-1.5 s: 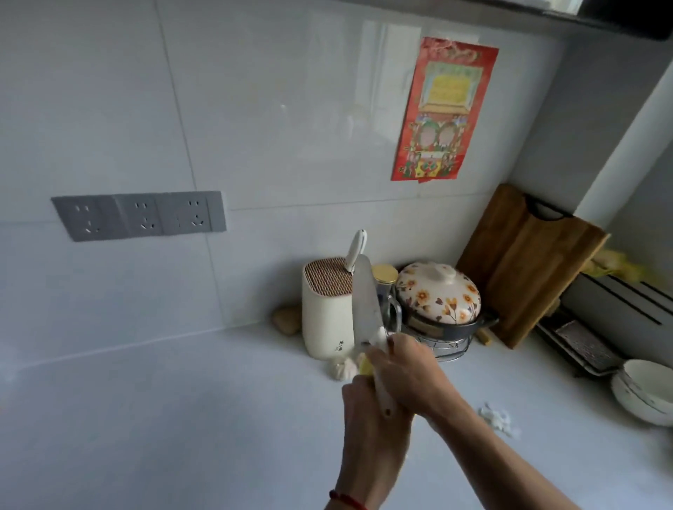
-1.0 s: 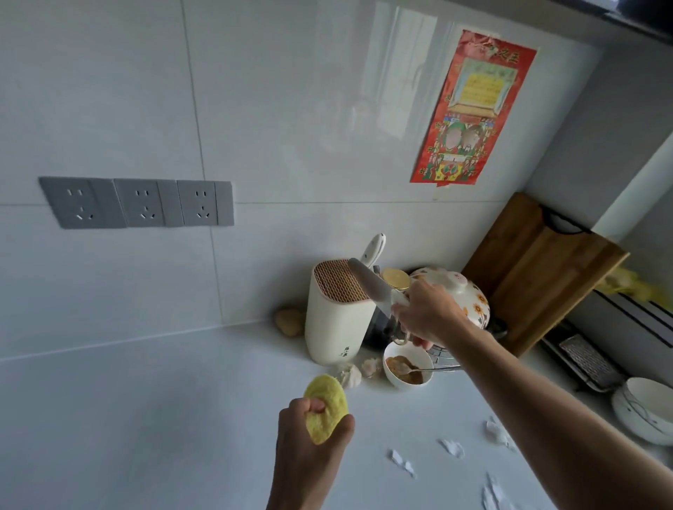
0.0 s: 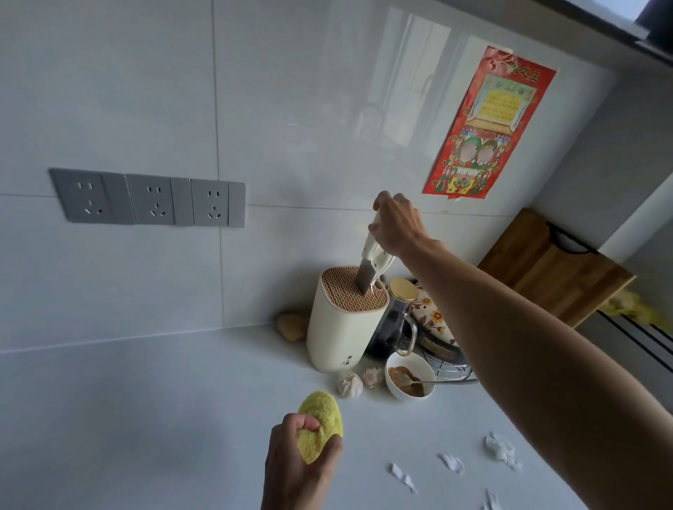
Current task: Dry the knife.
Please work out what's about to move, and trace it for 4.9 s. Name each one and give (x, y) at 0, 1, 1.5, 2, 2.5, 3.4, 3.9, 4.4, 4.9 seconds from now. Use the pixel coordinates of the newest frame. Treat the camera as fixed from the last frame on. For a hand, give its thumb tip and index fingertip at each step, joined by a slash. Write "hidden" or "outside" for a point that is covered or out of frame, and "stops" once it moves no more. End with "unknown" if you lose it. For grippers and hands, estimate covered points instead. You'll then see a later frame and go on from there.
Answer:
yellow cloth: (320, 424) outside outside outside outside outside outside outside outside
left hand: (340, 440)/(321, 430) outside outside outside outside outside outside outside outside
right hand: (373, 226)/(381, 210) outside outside outside outside outside outside outside outside

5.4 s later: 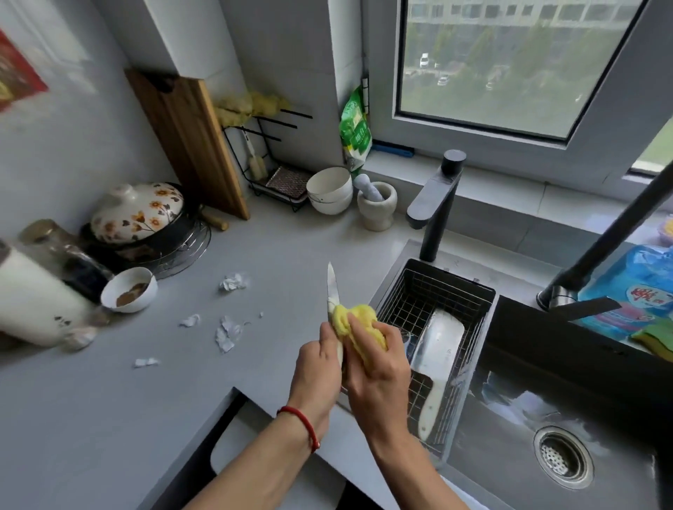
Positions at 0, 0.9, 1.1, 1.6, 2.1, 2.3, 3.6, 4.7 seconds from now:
yellow cloth: (355, 324) (40, 335) (53, 333) (67, 320) (82, 312) (83, 310) (104, 322) (226, 335)
small cream-handled paring knife: (333, 303) outside outside outside outside outside outside outside
left hand: (329, 319)/(359, 343) outside outside outside outside outside outside (173, 315)/(192, 310)
right hand: (348, 342)/(349, 315) (31, 308)/(12, 295) (47, 310)/(25, 300) (67, 306)/(46, 297) (85, 299)/(62, 291) (82, 299)/(65, 289) (100, 310)/(89, 301) (227, 309)/(227, 299)

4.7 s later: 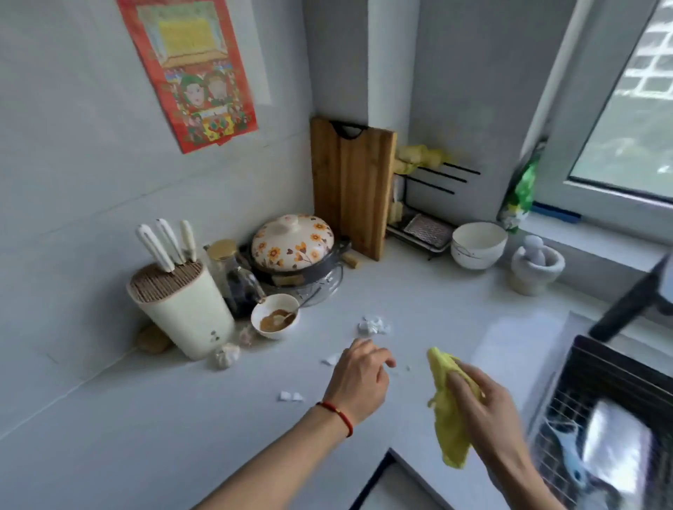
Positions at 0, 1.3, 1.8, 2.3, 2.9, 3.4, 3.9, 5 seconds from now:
yellow cloth: (448, 408) outside (641, 434) (663, 429) (620, 451) outside outside outside
white-handled cleaver: (615, 452) outside outside outside outside outside outside outside
left hand: (375, 367)/(391, 364) outside/(629, 503) outside/(590, 497) outside/(601, 505) outside outside/(638, 505) (631, 491)/(612, 506) (637, 478)/outside
right hand: (450, 377)/(444, 364) outside (630, 451)/(618, 430) (664, 445)/(648, 434) (637, 480)/(621, 457) outside/(664, 449) outside outside

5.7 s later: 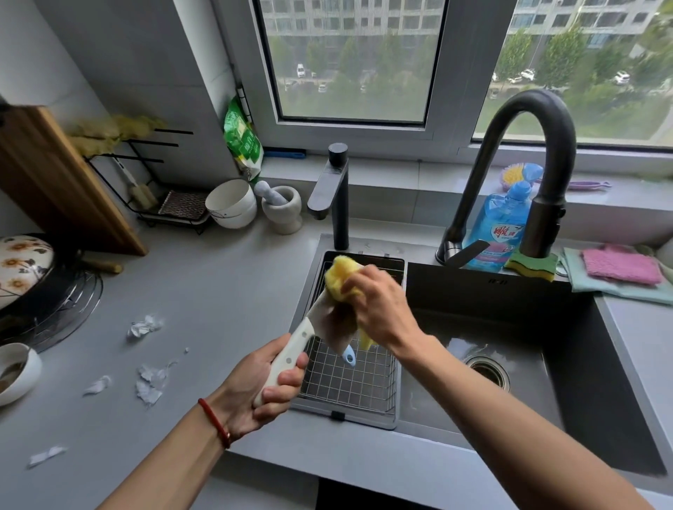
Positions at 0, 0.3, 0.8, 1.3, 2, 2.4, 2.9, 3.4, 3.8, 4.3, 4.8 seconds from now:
yellow cloth: (343, 280) (344, 269) (389, 310) (336, 322) (350, 318) (324, 399) (360, 351) (341, 380) (348, 375) (314, 384) (268, 374)
white-handled cleaver: (327, 319) (328, 322) (316, 302) (315, 304) (316, 293) (320, 294) (330, 298) (331, 300) (340, 289) (326, 288) (208, 318)
left hand: (294, 337)/(301, 364) (297, 336)/(304, 364) (284, 332)/(294, 349) (286, 340)/(291, 360) (300, 326)/(309, 342) (321, 320)/(333, 340) (325, 318)/(324, 348) (295, 324)/(327, 354) (296, 323)/(312, 347) (288, 313)/(315, 345) (208, 374)/(208, 403)
right hand: (353, 298)/(344, 290) (356, 287)/(347, 281) (391, 292)/(389, 282) (345, 331)/(331, 320) (358, 326)/(349, 311) (325, 371)/(325, 357) (364, 317)/(364, 301) (335, 358)/(326, 349) (334, 331)/(327, 326) (319, 365)/(311, 357) (271, 344)/(263, 333)

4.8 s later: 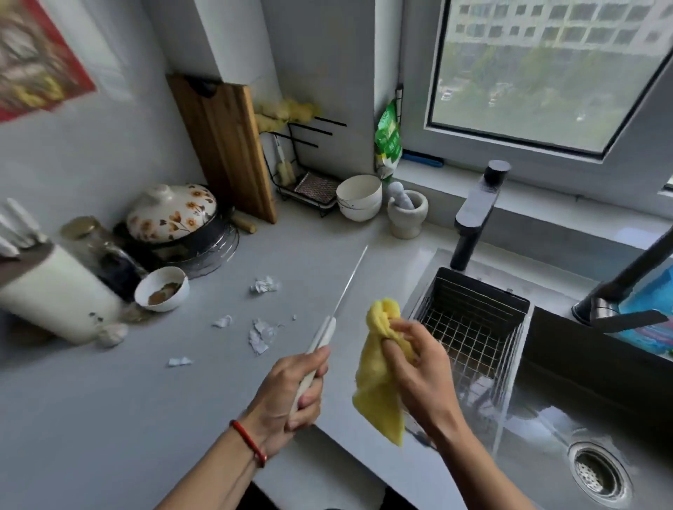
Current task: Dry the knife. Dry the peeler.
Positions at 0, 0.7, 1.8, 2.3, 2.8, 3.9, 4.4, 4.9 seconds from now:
yellow cloth: (379, 370) (180, 352) (33, 296) outside (3, 291) (401, 346) (510, 389) (476, 314)
white-handled cleaver: (341, 300) outside outside outside outside hidden hidden hidden
light blue peeler: hidden hidden hidden hidden hidden hidden (440, 342) (472, 335)
left hand: (332, 350)/(322, 376) outside outside outside outside (402, 362)/(401, 352) (444, 367)/(420, 359) (460, 352)/(462, 356)
right hand: (386, 343)/(382, 330) (191, 356)/(180, 347) (18, 267)/(6, 255) outside outside (392, 346)/(397, 326) (507, 378)/(508, 358) (483, 318)/(469, 299)

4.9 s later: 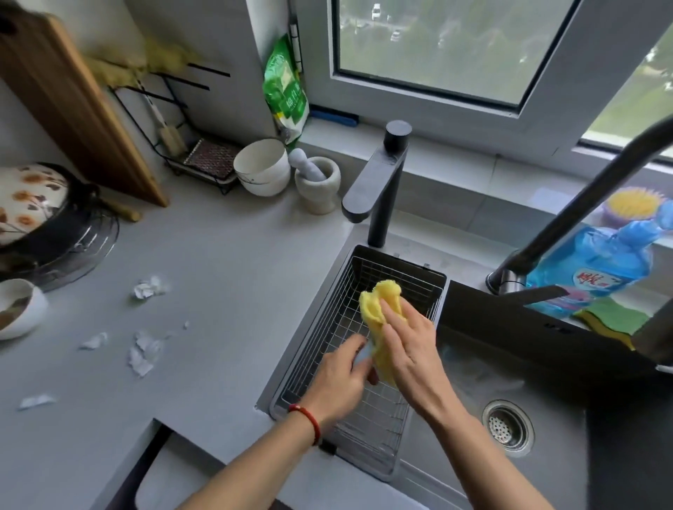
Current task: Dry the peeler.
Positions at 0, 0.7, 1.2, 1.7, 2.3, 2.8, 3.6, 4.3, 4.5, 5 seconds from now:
yellow cloth: (380, 315) (338, 353) (339, 359) (338, 318) (330, 352) (294, 347) (285, 400) (282, 289) (255, 257) (244, 232)
light blue peeler: (365, 352) (310, 349) (300, 337) (323, 306) (304, 340) (281, 319) (270, 312) (175, 208) (147, 185) (205, 138)
left hand: (369, 355)/(371, 359) (296, 373)/(300, 378) (291, 356)/(298, 373) (314, 347)/(322, 356) (306, 351)/(315, 344) (298, 342)/(318, 338) (271, 324)/(284, 331) (145, 221)/(155, 207) (134, 171)/(124, 164) (194, 115)/(168, 103)
right hand: (386, 322)/(374, 297) (343, 317)/(317, 314) (357, 322)/(323, 331) (308, 329)/(312, 322) (314, 341)/(310, 359) (287, 366)/(297, 398) (267, 381)/(259, 383) (264, 279)/(257, 288) (240, 248)/(234, 255) (234, 245)/(221, 239)

